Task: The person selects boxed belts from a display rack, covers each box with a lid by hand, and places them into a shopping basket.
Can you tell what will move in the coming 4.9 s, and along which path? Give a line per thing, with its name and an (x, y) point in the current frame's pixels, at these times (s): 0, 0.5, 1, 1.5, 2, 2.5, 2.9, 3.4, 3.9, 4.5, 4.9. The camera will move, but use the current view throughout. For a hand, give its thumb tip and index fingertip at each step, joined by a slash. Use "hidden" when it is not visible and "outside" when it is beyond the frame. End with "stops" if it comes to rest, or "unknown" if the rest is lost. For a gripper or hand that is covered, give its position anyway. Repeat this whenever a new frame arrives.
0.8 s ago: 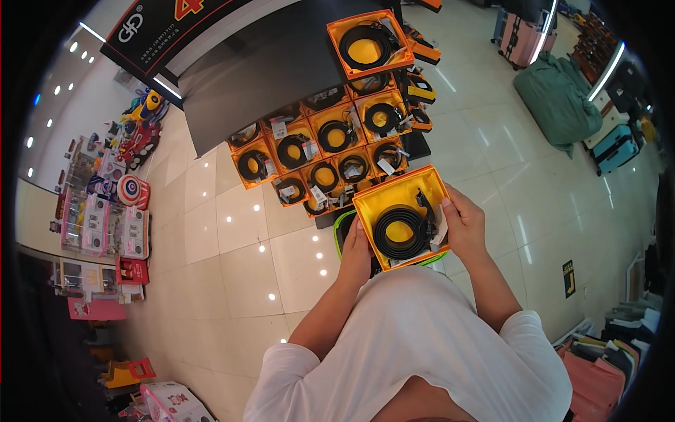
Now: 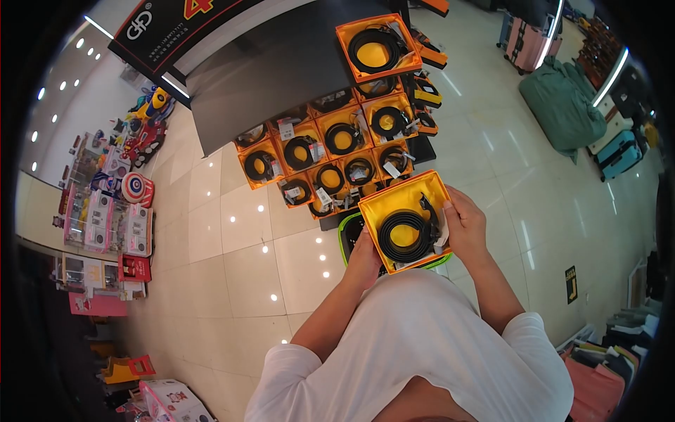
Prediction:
orange box with coiled black belt: (408, 223) (409, 223) (409, 222) (404, 222) (403, 221) (408, 219) (407, 234) (410, 239) (406, 238) (405, 245) (405, 246)
orange box lid with black lettering: hidden hidden hidden hidden (398, 216) (372, 206) (350, 193) (407, 230) (402, 229) (404, 245) (405, 246)
right hand: (448, 203)/(445, 189) (449, 203)/(446, 190) (449, 203)/(444, 190) (445, 201)/(440, 192) (445, 201)/(439, 190) (449, 195)/(442, 186) (439, 204)/(433, 197) (437, 205)/(430, 198) (437, 208)/(430, 203) (446, 211)/(430, 209) (435, 225)/(426, 212)

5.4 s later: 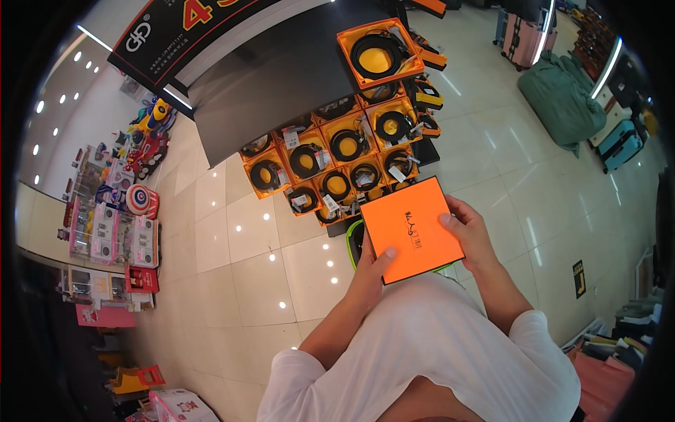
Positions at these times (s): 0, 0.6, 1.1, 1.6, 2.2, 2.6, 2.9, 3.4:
orange box with coiled black belt: (412, 230) (390, 235) (369, 241) (362, 255) (389, 253) (418, 254) (433, 260) (417, 241)
orange box lid with black lettering: (412, 230) (390, 235) (369, 241) (362, 255) (389, 253) (418, 254) (433, 260) (417, 241)
left hand: (389, 247)/(375, 221) (375, 254)/(354, 222) (353, 261)/(331, 229) (337, 256)/(341, 243) (353, 249)/(357, 236) (389, 248)/(393, 239) (413, 269)/(416, 267) (412, 251)/(410, 252)
right hand: (442, 216)/(437, 200) (424, 222)/(420, 205) (402, 240)/(402, 228) (392, 259)/(398, 245) (415, 252)/(419, 243) (441, 242)/(439, 243) (465, 235)/(461, 243) (443, 311)/(448, 306)

